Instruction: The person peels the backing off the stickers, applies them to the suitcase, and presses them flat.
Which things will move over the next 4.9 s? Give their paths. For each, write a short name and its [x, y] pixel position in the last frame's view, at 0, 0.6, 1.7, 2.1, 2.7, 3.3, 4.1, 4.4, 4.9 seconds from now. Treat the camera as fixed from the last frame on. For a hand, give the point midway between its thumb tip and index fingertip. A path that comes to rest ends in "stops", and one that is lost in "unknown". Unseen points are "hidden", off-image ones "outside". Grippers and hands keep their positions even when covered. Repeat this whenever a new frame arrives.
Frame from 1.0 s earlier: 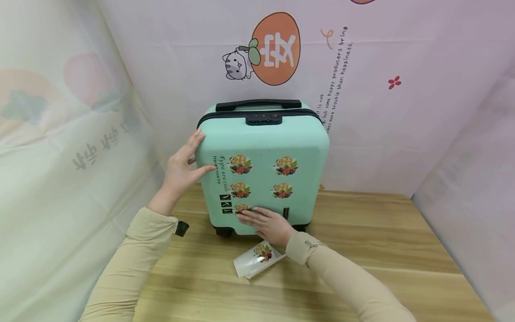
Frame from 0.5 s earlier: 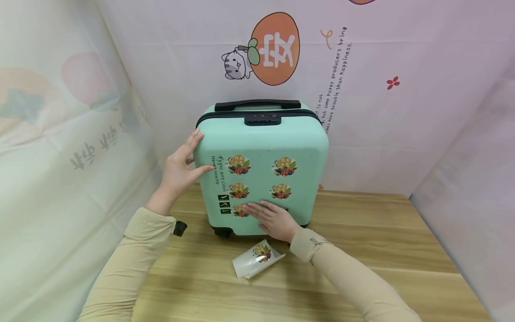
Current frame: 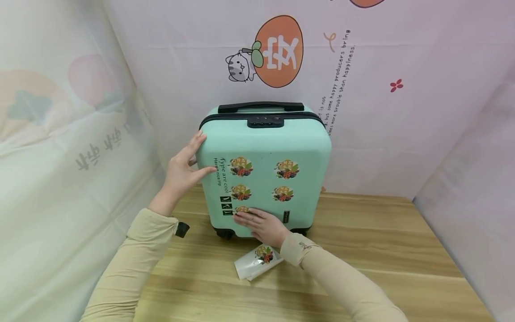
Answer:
white sticker backing sheet: [257, 262] [257, 262] [257, 262] [257, 262] [261, 262] [263, 267] [264, 267] [265, 263] [266, 255]
left hand: [215, 153] [216, 153] [223, 191] [250, 236] [259, 263] [259, 271] [259, 260] [260, 253] [263, 248]
right hand: [247, 228] [245, 219] [271, 240] [275, 250] [267, 269] [268, 277] [275, 253] [275, 244] [277, 243]

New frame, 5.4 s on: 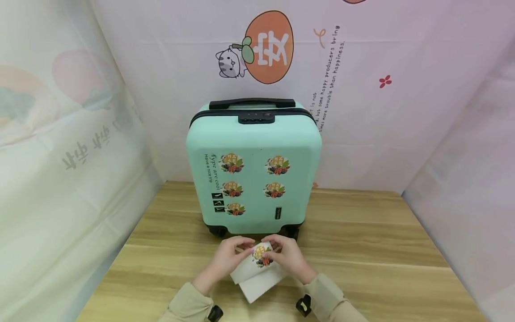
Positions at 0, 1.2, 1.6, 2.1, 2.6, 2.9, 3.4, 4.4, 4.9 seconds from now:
colorful fruit sticker: [262, 256] [259, 241] [260, 243] [259, 243] [259, 243] [259, 243] [259, 245] [258, 251] [261, 233]
white sticker backing sheet: [258, 272] [256, 258] [256, 260] [254, 259] [254, 256] [255, 256] [254, 255] [253, 265] [250, 264]
left hand: [260, 246] [260, 235] [261, 235] [261, 236] [260, 234] [259, 233] [258, 234] [251, 247] [247, 248]
right hand: [267, 247] [264, 236] [264, 239] [263, 240] [264, 239] [264, 239] [263, 241] [268, 247] [273, 229]

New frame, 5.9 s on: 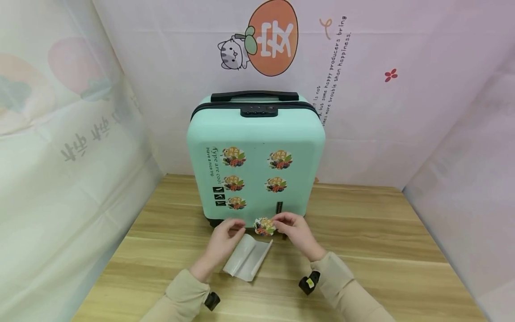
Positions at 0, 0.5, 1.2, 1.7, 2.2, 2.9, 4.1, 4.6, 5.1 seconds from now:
colorful fruit sticker: [266, 226] [261, 232] [259, 219] [262, 211] [264, 206] stops
left hand: [250, 227] [259, 228] [257, 217] [262, 210] [266, 206] [265, 204] [260, 205] stops
right hand: [277, 221] [269, 225] [272, 214] [273, 209] [275, 204] stops

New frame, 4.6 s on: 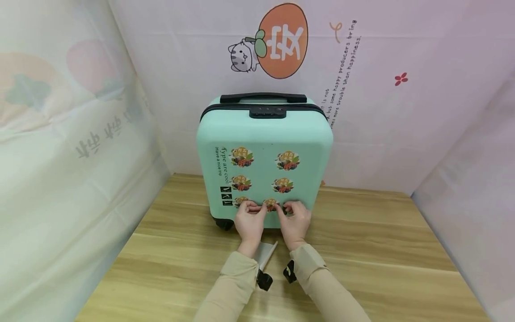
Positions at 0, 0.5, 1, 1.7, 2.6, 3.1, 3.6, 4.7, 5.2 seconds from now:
left hand: [268, 206] [265, 207] [254, 215] [250, 213] [236, 140] [241, 133] [239, 134] stops
right hand: [284, 207] [284, 206] [284, 206] [268, 219] [265, 221] [276, 210] [269, 221] [277, 220] [278, 218]

